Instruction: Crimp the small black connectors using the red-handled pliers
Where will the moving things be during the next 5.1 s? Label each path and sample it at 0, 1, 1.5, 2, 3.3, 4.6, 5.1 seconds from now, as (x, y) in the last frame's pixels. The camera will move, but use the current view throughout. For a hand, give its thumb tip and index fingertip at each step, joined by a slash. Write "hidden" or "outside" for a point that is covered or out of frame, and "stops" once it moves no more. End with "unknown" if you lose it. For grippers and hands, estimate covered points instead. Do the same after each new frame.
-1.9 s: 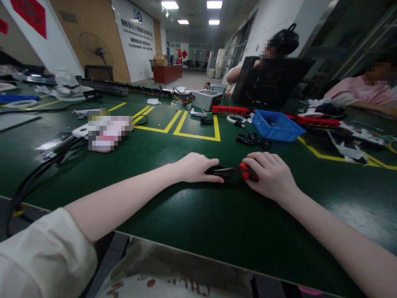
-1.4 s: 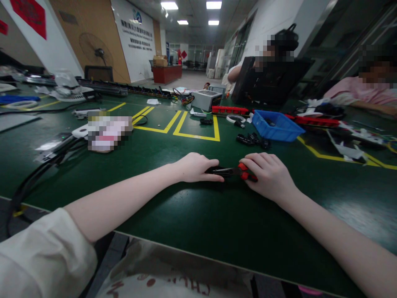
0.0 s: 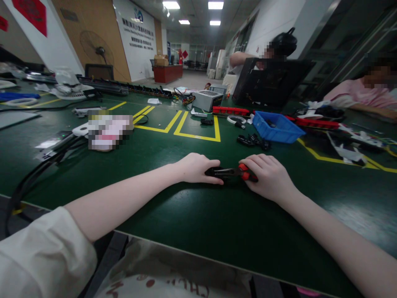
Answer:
left hand: (222, 183)/(212, 172) (223, 182)/(212, 171) (223, 182)/(212, 172) (222, 182)/(213, 170) (223, 183)/(214, 171) (223, 180)/(220, 167) (223, 180)/(221, 168)

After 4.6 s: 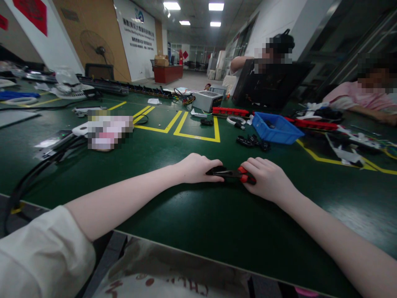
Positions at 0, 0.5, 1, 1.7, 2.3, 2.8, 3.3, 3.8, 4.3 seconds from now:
red-handled needle-nose pliers: (242, 175) (242, 173) (243, 172) (258, 165) (264, 167) (260, 167) (258, 166) (247, 161) (243, 160)
small black connector: (215, 171) (216, 172) (215, 172) (218, 169) (218, 168) (219, 167) (216, 167) (209, 172) (205, 166)
left hand: (223, 180)/(220, 167) (223, 181)/(220, 169) (222, 179)/(221, 168) (222, 177)/(226, 163) (223, 173)/(227, 161) (223, 172)/(227, 160) (221, 171)/(225, 162) (215, 185)/(222, 165) (212, 183)/(213, 160)
right hand: (245, 176)/(241, 172) (245, 175)/(240, 166) (237, 178)/(244, 167) (252, 167)/(261, 164) (253, 169)/(257, 164) (249, 170)/(252, 166) (250, 171)/(250, 161) (252, 171)/(255, 158) (245, 169)/(253, 158)

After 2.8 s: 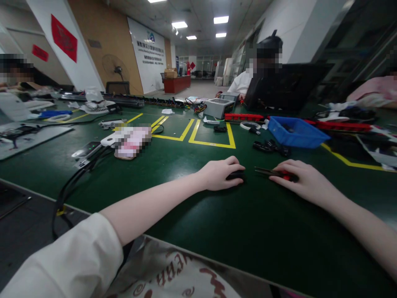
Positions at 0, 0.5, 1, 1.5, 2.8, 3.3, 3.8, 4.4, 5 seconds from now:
red-handled needle-nose pliers: (281, 175) (278, 173) (265, 168) (261, 167) (255, 178) (254, 177) (247, 188) (246, 195) (246, 189)
small black connector: (237, 175) (234, 176) (227, 180) (222, 174) (220, 175) (220, 173) (211, 185) (209, 194) (210, 187)
left hand: (242, 181)/(244, 168) (239, 179)/(242, 170) (234, 193)/(239, 173) (231, 192)/(229, 168) (230, 189)/(226, 169) (231, 188)/(224, 168) (220, 203)/(217, 178) (215, 214)/(213, 187) (220, 203)/(215, 179)
right hand: (269, 178)/(271, 173) (270, 179)/(269, 168) (272, 179)/(274, 165) (264, 177)/(272, 166) (260, 186)/(262, 171) (263, 184)/(261, 170) (258, 194)/(252, 177) (255, 200)/(250, 179) (256, 195)/(250, 177)

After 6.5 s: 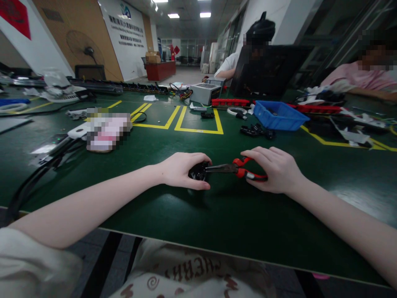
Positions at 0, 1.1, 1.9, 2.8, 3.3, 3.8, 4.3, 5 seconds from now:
red-handled needle-nose pliers: (239, 168) (237, 168) (236, 166) (242, 145) (216, 143) (211, 145) (215, 151) (216, 150)
small black connector: (198, 171) (198, 169) (198, 171) (207, 163) hidden hidden hidden hidden
left hand: (208, 186)/(211, 166) (209, 178)/(208, 169) (205, 179)/(219, 164) (224, 168)/(231, 152) (230, 149)/(230, 147) (229, 149)/(228, 148) (231, 156)/(230, 157) (233, 155)/(235, 150)
right hand: (245, 172)/(242, 155) (244, 174)/(241, 158) (243, 171)/(241, 154) (245, 155)/(253, 135) (223, 157)/(228, 135) (227, 152)/(224, 138) (234, 150)/(226, 145) (223, 170)/(230, 133)

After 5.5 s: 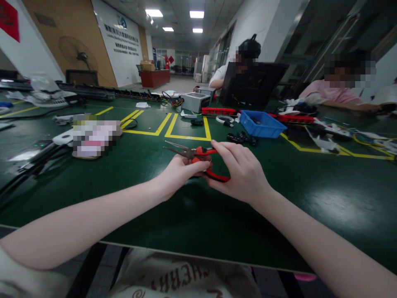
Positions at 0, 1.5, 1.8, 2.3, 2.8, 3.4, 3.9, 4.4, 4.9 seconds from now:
red-handled needle-nose pliers: (198, 156) (218, 158) (218, 162) (218, 162) (216, 165) stops
left hand: (213, 163)/(213, 157) (193, 174)/(189, 167) (194, 173)/(192, 165) (193, 173)/(190, 169) (194, 173)/(190, 168) (194, 174)/(196, 166) (198, 178)/(194, 167) stops
right hand: (206, 174)/(210, 142) (219, 163)/(220, 154) (212, 171)/(219, 157) (213, 170)/(220, 157) (212, 172)/(218, 160) (212, 174)/(217, 163) (213, 174)/(217, 162) (214, 172)/(216, 160) (215, 171)/(217, 161)

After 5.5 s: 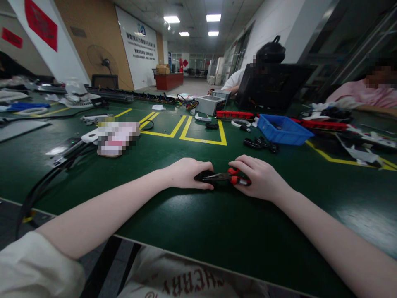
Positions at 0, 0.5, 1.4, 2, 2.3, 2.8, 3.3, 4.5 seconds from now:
red-handled needle-nose pliers: (232, 175) (240, 167) (235, 174) (237, 174) (235, 176) (235, 178) (232, 175) (237, 173)
small black connector: (205, 176) (206, 176) (210, 179) (212, 182) (211, 181) stops
left hand: (212, 188)/(210, 175) (214, 188)/(212, 175) (221, 189)/(216, 178) (221, 193)/(213, 180) stops
right hand: (234, 179)/(229, 167) (241, 171)/(235, 162) (237, 169)/(236, 169) (240, 169)/(235, 169) (238, 171)/(234, 170) (236, 174)/(233, 173) (232, 175)/(232, 173) (230, 176)/(235, 169)

